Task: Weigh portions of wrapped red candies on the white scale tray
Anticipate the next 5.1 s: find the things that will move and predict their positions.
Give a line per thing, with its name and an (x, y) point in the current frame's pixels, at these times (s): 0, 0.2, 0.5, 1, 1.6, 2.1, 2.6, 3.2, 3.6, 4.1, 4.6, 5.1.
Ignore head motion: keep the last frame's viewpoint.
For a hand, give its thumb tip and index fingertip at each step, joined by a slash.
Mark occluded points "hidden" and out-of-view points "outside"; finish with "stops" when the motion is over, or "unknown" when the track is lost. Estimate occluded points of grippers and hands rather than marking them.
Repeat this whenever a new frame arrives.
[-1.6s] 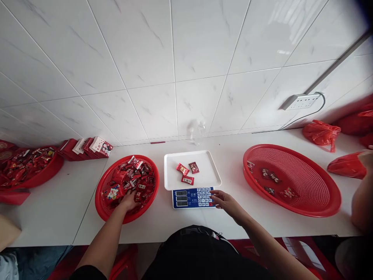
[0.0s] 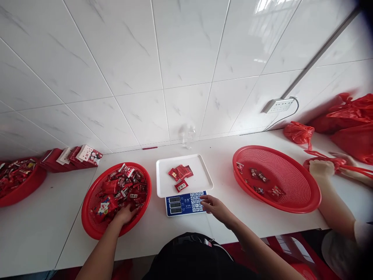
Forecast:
bunch of plain red candy packets: hidden hidden hidden (123, 197) (189, 225) (190, 224) (186, 221) (187, 213) (187, 213) hidden hidden hidden
right hand: (201, 202)/(199, 199) (201, 203)/(199, 200) (203, 204)/(201, 201) (201, 204)/(199, 201) (184, 213)/(184, 214) (197, 188)/(197, 191) (186, 214)/(182, 207) (189, 213)/(187, 201) (186, 218)/(184, 203) (189, 215)/(188, 209) (188, 218)/(186, 213) (189, 218)/(188, 213)

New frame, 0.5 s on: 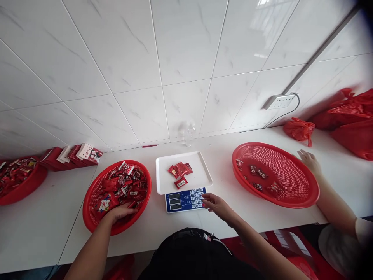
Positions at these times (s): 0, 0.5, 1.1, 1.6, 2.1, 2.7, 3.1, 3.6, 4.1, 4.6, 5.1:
bunch of plain red candy packets: hidden (123, 194) (188, 220) (189, 219) (186, 217) (186, 209) (186, 209) hidden hidden hidden hidden
left hand: (137, 208)/(136, 202) (125, 198)/(124, 188) (190, 220)/(182, 185) (188, 216)/(188, 200) (183, 203)/(184, 200) (181, 199)/(189, 207) (186, 204)/(190, 205) (140, 191)/(140, 187) (135, 209)/(131, 199) (131, 208)/(134, 203) (124, 192)/(123, 188)
right hand: (202, 200)/(200, 197) (200, 200)/(198, 197) (184, 209)/(183, 209) (196, 184)/(196, 187) (185, 210)/(181, 203) (188, 209)/(186, 197) (185, 214)/(184, 200) (188, 211)/(187, 205) (187, 214)/(186, 209) stops

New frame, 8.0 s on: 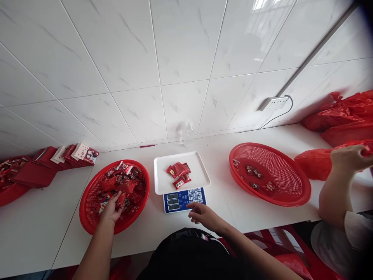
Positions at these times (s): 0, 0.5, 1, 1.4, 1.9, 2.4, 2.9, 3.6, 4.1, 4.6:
large dark red candy packet: (121, 201) (182, 208) (165, 199) (124, 204) hidden hidden hidden hidden hidden hidden
large bright red candy packet: hidden (172, 225) (187, 203) (186, 206) hidden hidden hidden hidden hidden hidden
left hand: (122, 193)/(120, 192) (176, 209)/(175, 207) (161, 197)/(160, 197) (127, 196)/(127, 197) unknown
right hand: (187, 213)/(186, 209) (187, 208)/(180, 198) (192, 203)/(188, 197) (189, 206)/(185, 202) (164, 217)/(159, 195) (190, 213)/(183, 204) (188, 213)/(181, 205) (190, 214)/(184, 207) stops

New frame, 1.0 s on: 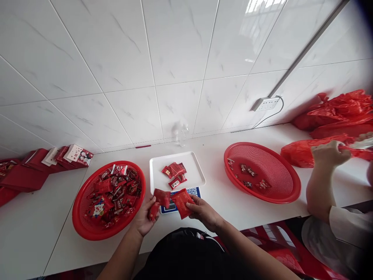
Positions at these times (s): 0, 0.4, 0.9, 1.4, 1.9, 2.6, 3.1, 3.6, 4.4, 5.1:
large dark red candy packet: (160, 200) (119, 206) hidden hidden hidden hidden hidden hidden hidden hidden
bunch of red candies with white dots: hidden hidden hidden hidden hidden hidden hidden hidden (153, 204) (179, 206)
left hand: (157, 198)/(156, 198) (122, 198)/(123, 199) unknown
right hand: (187, 203)/(183, 197) (184, 206)/(180, 202) (159, 218)/(154, 196) (185, 213)/(178, 204) (183, 213)/(177, 205) (185, 214)/(180, 208) (184, 214)/(179, 208) (184, 212)/(180, 207) (180, 202)/(175, 198) (185, 196)/(181, 197)

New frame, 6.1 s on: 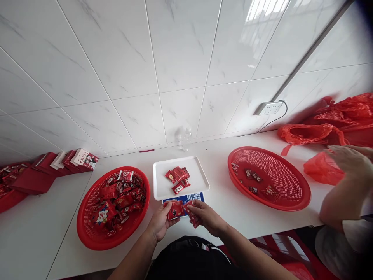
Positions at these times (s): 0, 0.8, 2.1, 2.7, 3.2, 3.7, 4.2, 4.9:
bunch of red candies with white dots: (182, 211) (180, 214) (185, 208) (179, 214) (173, 214) (166, 216) (181, 219) (162, 214)
left hand: (172, 201)/(175, 202) (183, 210)/(184, 206) (180, 212)/(180, 205) (184, 209)/(190, 214) (177, 206)/(180, 207) (170, 209)/(171, 207) (189, 218)/(190, 214) (167, 211)/(166, 207)
right hand: (187, 204)/(188, 208) (185, 219)/(181, 203) (190, 208)/(188, 206) (180, 217)/(180, 215) (180, 218)/(177, 214) (194, 212)/(192, 210) (186, 211)/(191, 216) (229, 193)/(226, 197)

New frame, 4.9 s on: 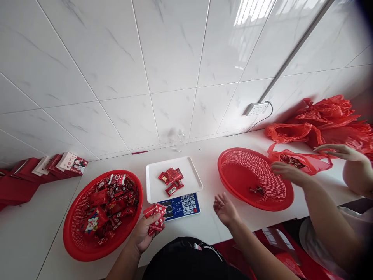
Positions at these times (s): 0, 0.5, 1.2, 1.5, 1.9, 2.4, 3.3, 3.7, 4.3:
bunch of red candies with white and gold labels: (171, 180) (171, 180) (174, 173) (203, 165) (249, 185) stops
bunch of red candies with white dots: (156, 218) (159, 218) (154, 219) (154, 219) (158, 218) (150, 224) (166, 185) (172, 202) (178, 180)
left hand: (161, 214)/(160, 211) (164, 214)/(163, 212) (159, 215)/(157, 212) (159, 214)/(157, 212) (163, 213)/(162, 211) (155, 219)/(153, 216) (165, 181)/(164, 179) (177, 200)/(176, 199) (130, 202)/(131, 201)
right hand: (221, 192)/(218, 196) (177, 195)/(176, 180) (176, 175)/(172, 173) (201, 165)/(200, 162) (207, 174)/(208, 166) (165, 186)/(160, 182) (213, 185)/(213, 178) (186, 201)/(183, 194) (189, 195)/(188, 190)

